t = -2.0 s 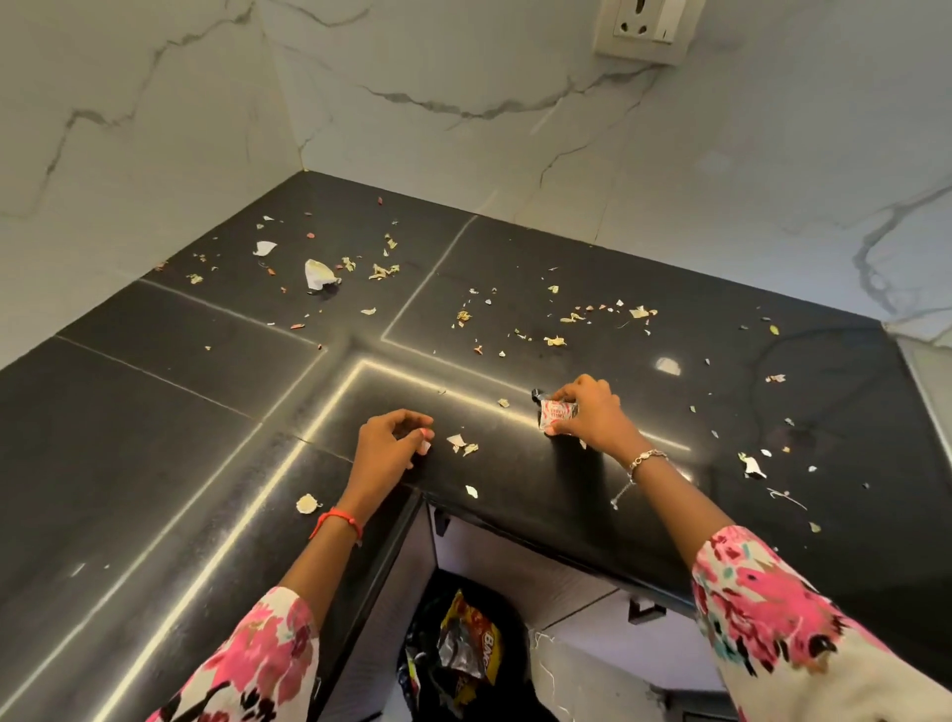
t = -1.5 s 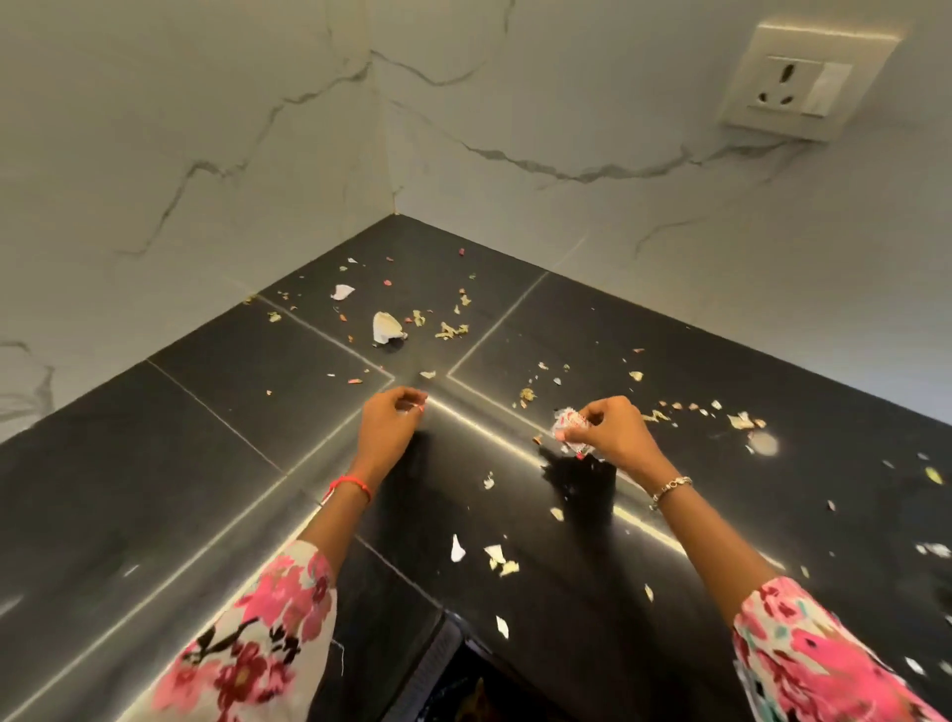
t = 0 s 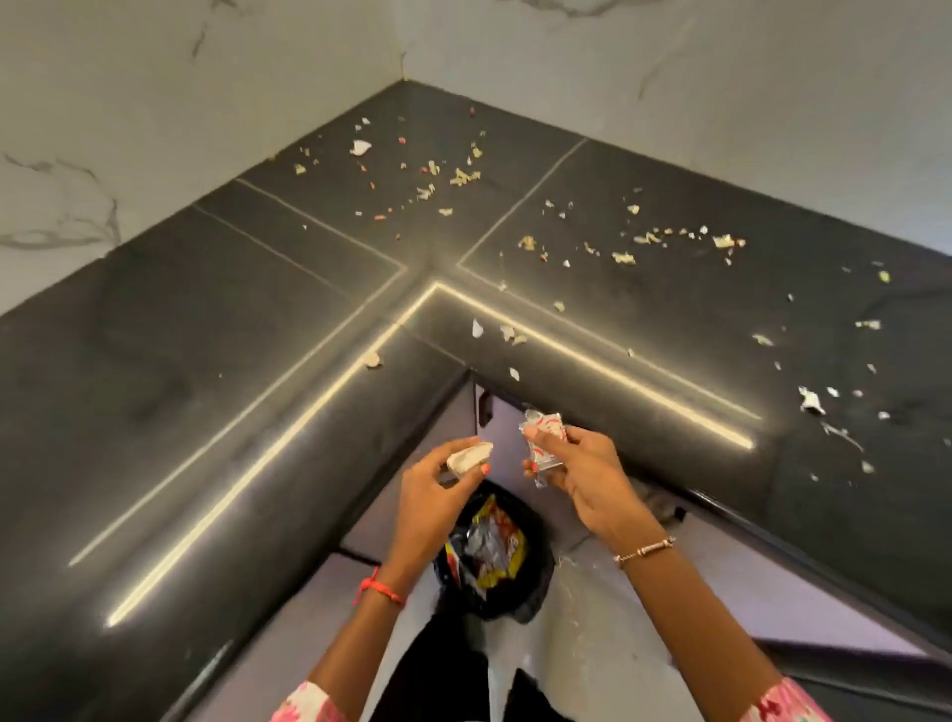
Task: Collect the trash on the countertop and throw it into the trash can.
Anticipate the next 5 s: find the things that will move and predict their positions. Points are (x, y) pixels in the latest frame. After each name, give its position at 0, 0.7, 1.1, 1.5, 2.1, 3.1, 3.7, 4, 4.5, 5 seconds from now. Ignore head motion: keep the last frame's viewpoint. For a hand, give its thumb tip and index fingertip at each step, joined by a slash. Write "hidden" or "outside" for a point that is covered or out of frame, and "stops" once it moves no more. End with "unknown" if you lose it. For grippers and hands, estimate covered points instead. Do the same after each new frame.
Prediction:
small red and white wrapper: (543, 441) (544, 587) hidden hidden hidden hidden hidden hidden hidden hidden
large eggshell piece: (469, 457) (484, 587) hidden hidden hidden hidden hidden hidden hidden hidden
bunch of eggshell bits and peel scraps: (632, 256) (632, 256) (632, 256) (632, 256) (632, 256) (670, 259) (686, 292) (687, 290) (680, 292) (688, 285)
left hand: (486, 468)/(484, 445) (496, 594)/(490, 583) (490, 569)/(476, 550) (498, 555)/(505, 552) (612, 383)/(625, 372) (629, 306)/(626, 276) (630, 303)/(620, 274) (638, 302)/(623, 274) stops
right hand: (525, 431)/(523, 435) (532, 578)/(533, 579) (519, 545)/(513, 568) (539, 539)/(534, 558) (886, 466)/outside (713, 308)/(741, 299) (765, 266)/(768, 253) (852, 248)/(880, 245) (784, 241)/(797, 235) (723, 256)/(717, 238)

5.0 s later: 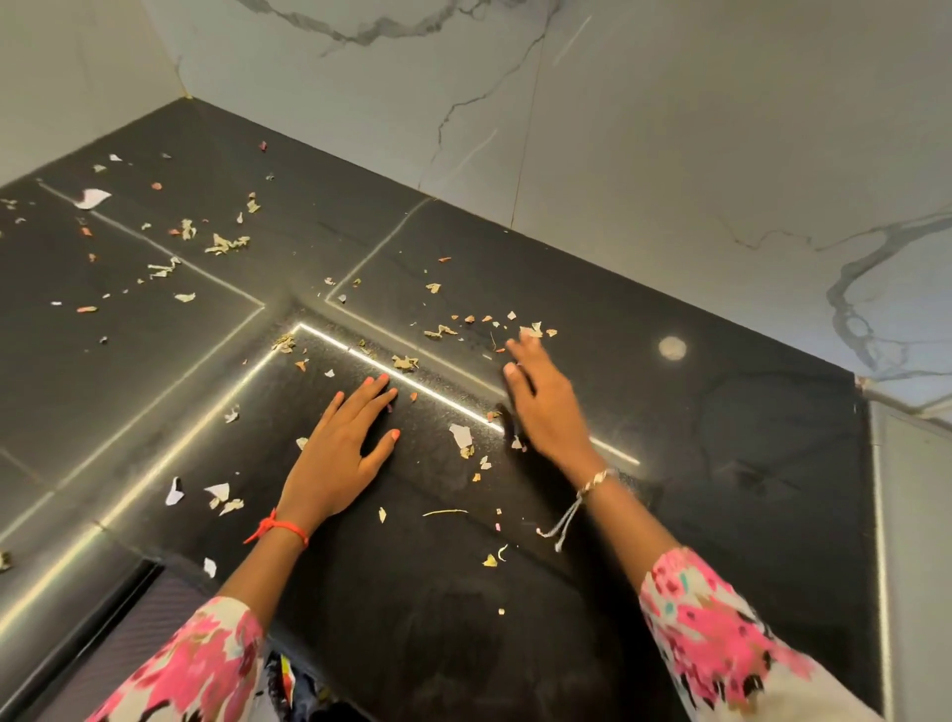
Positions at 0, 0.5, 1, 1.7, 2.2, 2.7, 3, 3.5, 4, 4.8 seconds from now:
bunch of eggshell bits and peel scraps: (469, 402) (450, 409) (412, 428) (399, 446) (298, 444) (278, 446) (238, 453) (210, 452) (322, 402) (363, 410)
left hand: (398, 430)/(397, 384) (398, 429)/(396, 380) (396, 431)/(392, 383) (257, 436)/(263, 395) (67, 473)/(87, 427) (37, 461)/(60, 422) (21, 468)/(48, 429) (62, 452)/(91, 420) (198, 381)/(211, 351) (270, 301)/(272, 269)
right hand: (507, 366)/(509, 335) (463, 370)/(465, 337) (422, 407)/(415, 389) (494, 517)/(536, 486) (271, 473)/(328, 419) (206, 464)/(242, 406) outside (151, 521)/(190, 441) (333, 389)/(364, 345) (410, 307)/(454, 281)

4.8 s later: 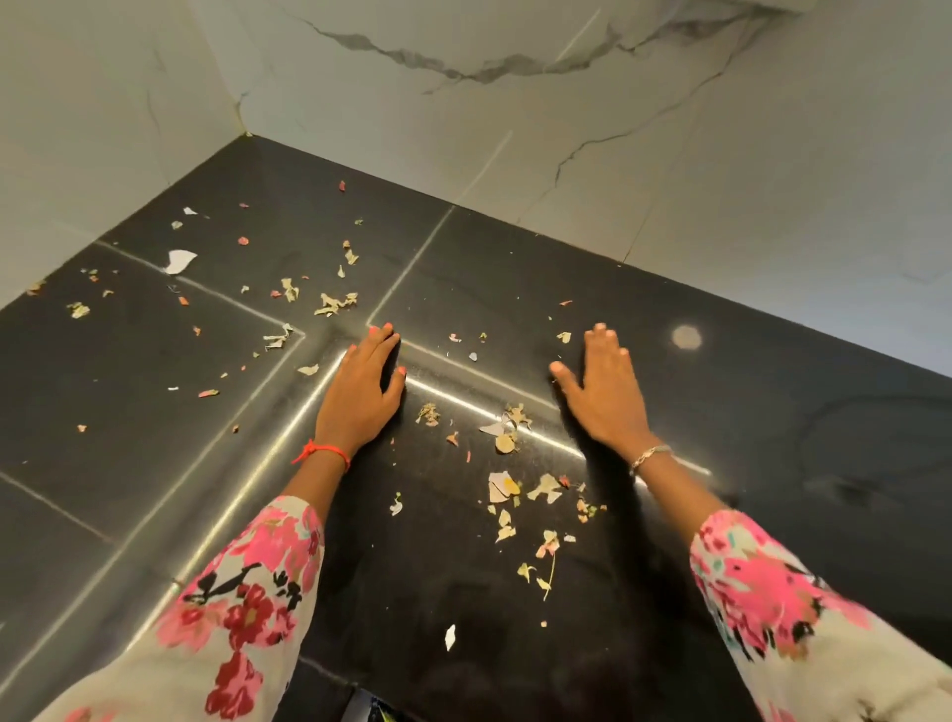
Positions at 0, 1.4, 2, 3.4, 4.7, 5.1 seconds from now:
bunch of eggshell bits and peel scraps: (518, 479) (516, 477) (517, 484) (502, 488) (484, 539) (456, 540)
left hand: (399, 365)/(395, 329) (406, 365)/(397, 328) (402, 364)/(395, 328) (360, 482)/(367, 440) (356, 480)/(357, 435) (358, 480)/(358, 435)
right hand: (556, 364)/(589, 329) (509, 255)/(518, 227) (435, 393)/(419, 357) (561, 470)/(591, 427) (571, 552)/(571, 501) (423, 585)/(493, 511)

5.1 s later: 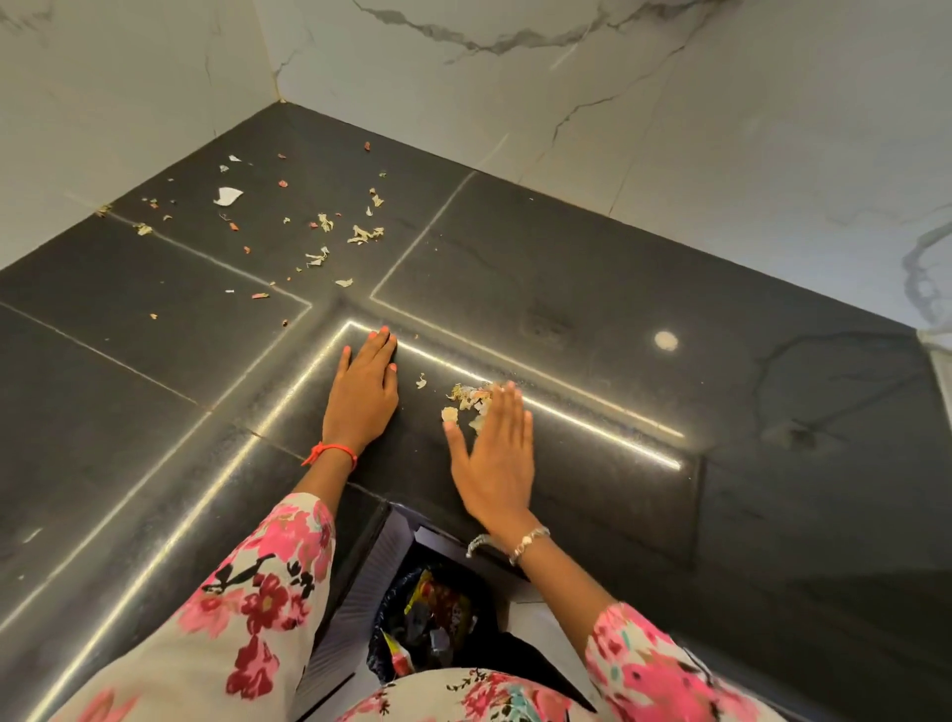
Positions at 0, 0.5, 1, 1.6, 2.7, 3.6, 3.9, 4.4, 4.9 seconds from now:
bunch of eggshell bits and peel scraps: (470, 406) (464, 406) (446, 407) (434, 419) (368, 459) (413, 567) (411, 568) (416, 567) (419, 577)
left hand: (389, 363)/(388, 329) (389, 363)/(390, 328) (387, 365)/(390, 332) (421, 394)/(450, 378) (367, 424)/(380, 413) (421, 545)/(436, 541) (417, 543)/(438, 541) (422, 545)/(442, 543) (427, 550)/(448, 555)
right hand: (448, 420)/(501, 383) (431, 422)/(484, 360) (479, 431)/(447, 399) (416, 415)/(399, 400) (423, 400)/(397, 375) (484, 408)/(505, 374) (480, 463)/(550, 430) (436, 441)/(418, 407) (484, 482)/(470, 471)

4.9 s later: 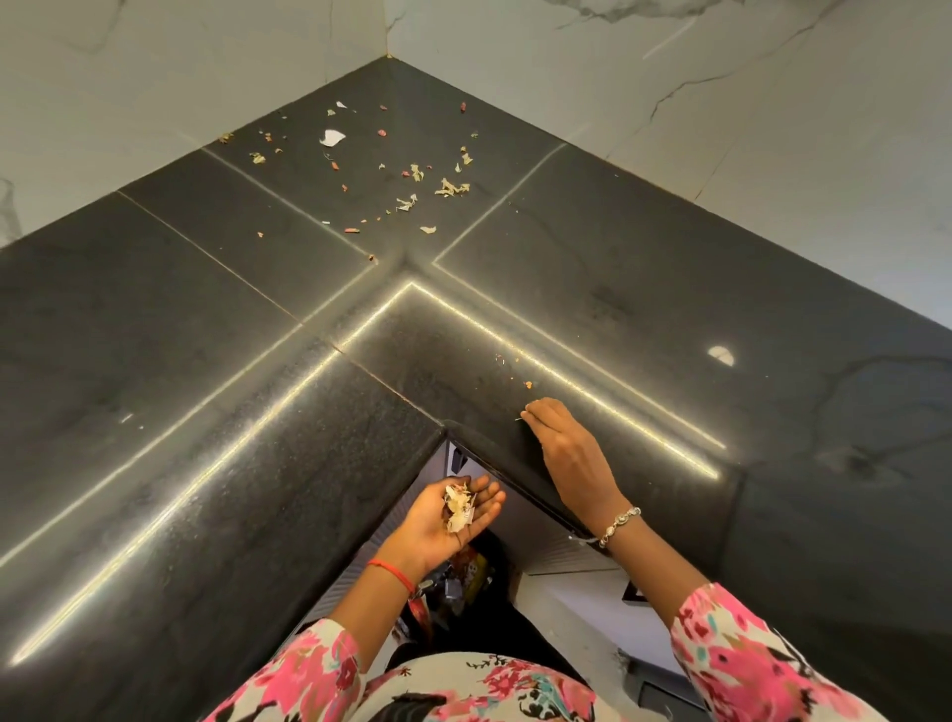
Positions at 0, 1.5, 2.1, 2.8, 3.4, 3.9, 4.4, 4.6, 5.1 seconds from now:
bunch of eggshell bits and peel scraps: (458, 506) (457, 488) (465, 481) (465, 481) (442, 564) (447, 579) hidden hidden hidden
left hand: (471, 481)/(493, 485) (457, 466)/(492, 463) (472, 458)/(501, 454) (467, 453)/(499, 453) (443, 544)/(474, 548) (448, 563)/(448, 566) (459, 568)/(446, 555) (476, 583)/(469, 581) (439, 410)/(420, 358)
right hand: (536, 426)/(524, 415) (487, 417)/(491, 362) (495, 411)/(470, 382) (470, 421)/(467, 376) (493, 555)/(478, 546) (470, 578)/(465, 579) (477, 572)/(488, 545) (479, 564)/(491, 530) (495, 396)/(507, 343)

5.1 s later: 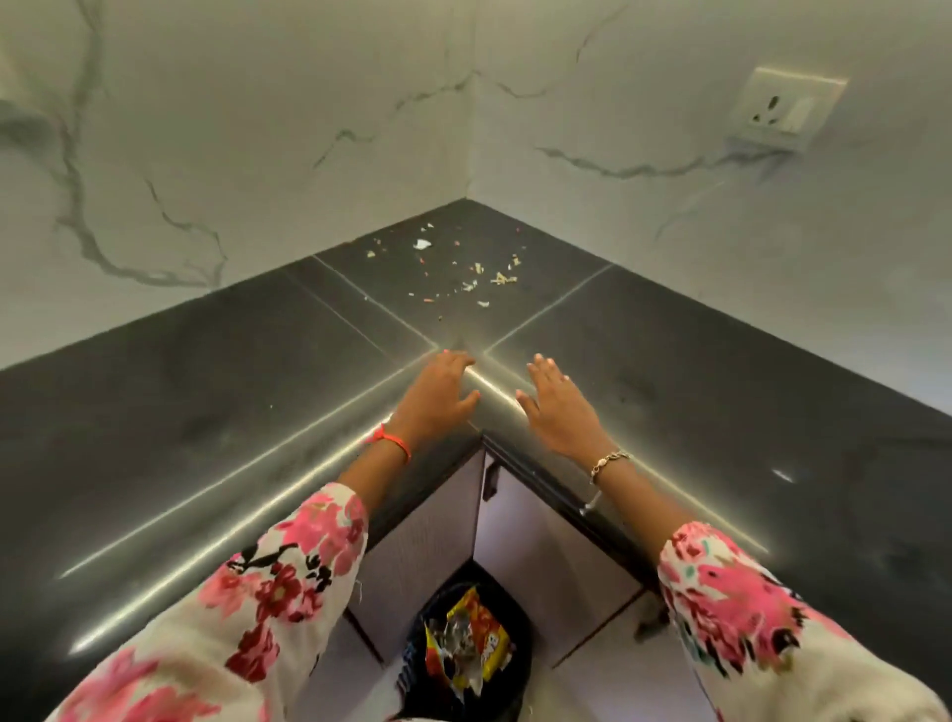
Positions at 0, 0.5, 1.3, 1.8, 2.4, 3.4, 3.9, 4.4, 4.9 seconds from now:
bunch of pale vegetable peel scraps: (500, 277) (500, 277) (475, 284) (468, 293) stops
left hand: (479, 394)/(469, 364) (427, 319)/(415, 294) (406, 263)/(392, 251) (406, 260)/(394, 249) (366, 247)/(355, 236) (362, 242)/(350, 232) (351, 257)/(325, 250) stops
right hand: (519, 390)/(530, 359) (500, 319)/(520, 301) (469, 263)/(484, 250) (502, 233)/(517, 223) (455, 210)/(465, 202) (417, 222)/(416, 212) (387, 233)/(379, 221) (378, 232)/(370, 230) (367, 232)/(362, 234)

